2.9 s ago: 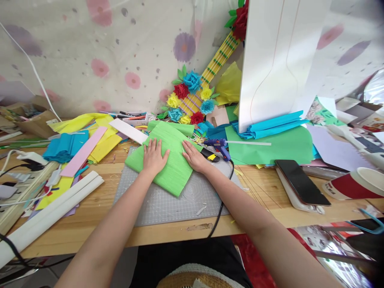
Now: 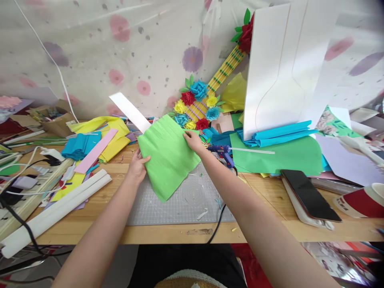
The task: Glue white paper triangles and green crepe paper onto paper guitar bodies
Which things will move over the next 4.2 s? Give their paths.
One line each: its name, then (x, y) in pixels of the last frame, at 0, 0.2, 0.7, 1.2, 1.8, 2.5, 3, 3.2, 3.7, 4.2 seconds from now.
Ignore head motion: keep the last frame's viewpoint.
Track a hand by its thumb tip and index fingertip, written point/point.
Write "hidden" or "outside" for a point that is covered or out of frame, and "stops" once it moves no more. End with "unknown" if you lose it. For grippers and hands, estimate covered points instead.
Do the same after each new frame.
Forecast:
green crepe paper sheet: (167, 156) (163, 148) (152, 127) (149, 161) (149, 170) (151, 168) (153, 168) (153, 169) (154, 161) (159, 157)
white paper guitar body: (140, 122) (131, 106) (112, 79) (145, 118) (148, 133) (151, 130) (154, 131) (154, 131) (155, 122) (158, 133)
left hand: (153, 156)/(146, 147) (147, 151)/(143, 143) (134, 135)/(126, 125) (137, 140)/(128, 126) (175, 165)/(165, 151) (159, 162)/(143, 150) (158, 161)/(154, 152) (159, 160)/(157, 151) (171, 158)/(167, 142) unknown
right hand: (182, 135)/(183, 132) (182, 128)/(181, 123) (182, 117)/(184, 118) (172, 147)/(179, 150) (174, 157)/(180, 159) (174, 155)/(180, 158) (176, 156)/(183, 159) (176, 156)/(182, 159) (177, 149)/(185, 152) (156, 142)/(160, 136)

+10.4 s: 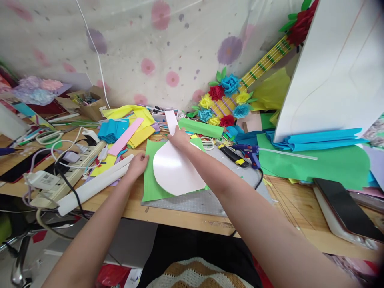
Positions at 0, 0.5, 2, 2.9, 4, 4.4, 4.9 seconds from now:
green crepe paper sheet: (169, 171) (169, 171) (180, 164) (185, 157) (185, 156) stops
white paper guitar body: (176, 165) (176, 165) (181, 158) (185, 152) (185, 151) (189, 149) (189, 147)
left hand: (148, 156)/(147, 161) (152, 152)/(150, 158) (174, 199)/(190, 196) (184, 196)/(191, 184) (183, 194)/(194, 182) (165, 152)/(165, 143) (173, 149)/(161, 143)
right hand: (167, 135)/(177, 126) (167, 134)/(177, 126) (182, 129)/(192, 123) (188, 123)/(198, 119) (189, 124)/(199, 119) (197, 123)/(206, 116) (207, 150)/(219, 141)

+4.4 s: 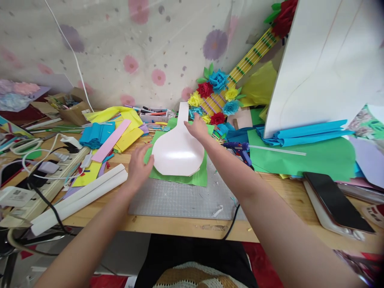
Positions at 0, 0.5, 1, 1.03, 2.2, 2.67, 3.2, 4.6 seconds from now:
white paper guitar body: (178, 150) (179, 149) (181, 151) (181, 152) (183, 149) (185, 149) stops
left hand: (152, 156)/(152, 146) (162, 152)/(150, 146) (164, 156)/(154, 146) (164, 157)/(156, 146) (183, 177)/(189, 173) (185, 174)/(191, 171) (187, 180)/(191, 169) (188, 174)/(192, 165)
right hand: (186, 122)/(195, 115) (197, 150)/(210, 140) (205, 152)/(211, 141) (203, 155)/(208, 144) (199, 176)/(197, 175) (201, 175)/(200, 176) (204, 172)/(207, 174) (205, 170)/(207, 172)

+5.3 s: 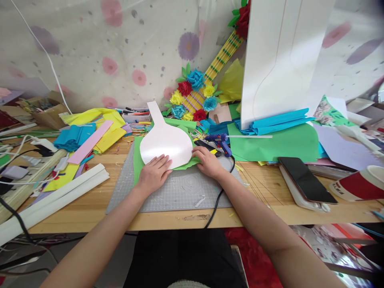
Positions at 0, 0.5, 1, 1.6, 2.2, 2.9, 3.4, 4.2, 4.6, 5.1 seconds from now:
blue hot glue gun: (220, 139) (220, 139) (220, 139) (220, 139) (220, 139) (224, 134) (210, 155) (211, 145) (209, 139) (199, 135)
left hand: (170, 169)/(173, 162) (168, 169)/(174, 160) (169, 170)/(174, 161) (171, 169)/(175, 161) (174, 162)/(176, 155) (163, 158)/(168, 147) (139, 151)/(140, 143) (132, 146)/(128, 142) (134, 151)/(126, 142) (140, 146)/(133, 147)
right hand: (199, 162)/(192, 160) (197, 162)/(198, 162) (188, 140)/(187, 144) (187, 138)/(189, 140) (217, 152)/(227, 157) (215, 140)/(214, 143) (203, 161)/(203, 158) (206, 148)/(205, 149) (203, 140)/(203, 143) (191, 137)/(193, 137)

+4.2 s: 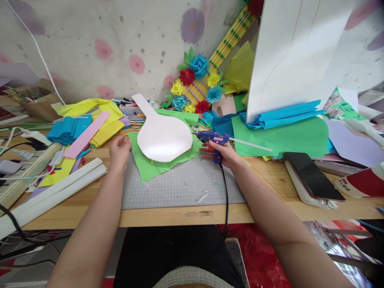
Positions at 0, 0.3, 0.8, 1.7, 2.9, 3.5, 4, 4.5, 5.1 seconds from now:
green crepe paper sheet: (163, 146) (162, 146) (163, 150) hidden (155, 153) stops
white paper guitar body: (164, 136) (164, 137) (164, 138) (162, 138) (153, 137) stops
blue hot glue gun: (215, 139) (213, 133) (202, 128) (191, 117) (202, 134) (202, 135) (201, 136) (199, 139) (196, 142)
left hand: (131, 140)/(126, 136) (132, 146)/(124, 136) (139, 140)/(131, 141) unknown
right hand: (210, 142)/(208, 143) (207, 134)/(206, 137) (193, 131)/(195, 131) (185, 129)/(189, 124) (193, 139)/(199, 141) (193, 140)/(199, 141) (193, 143)/(201, 143) (192, 146)/(201, 148) (191, 150)/(201, 152)

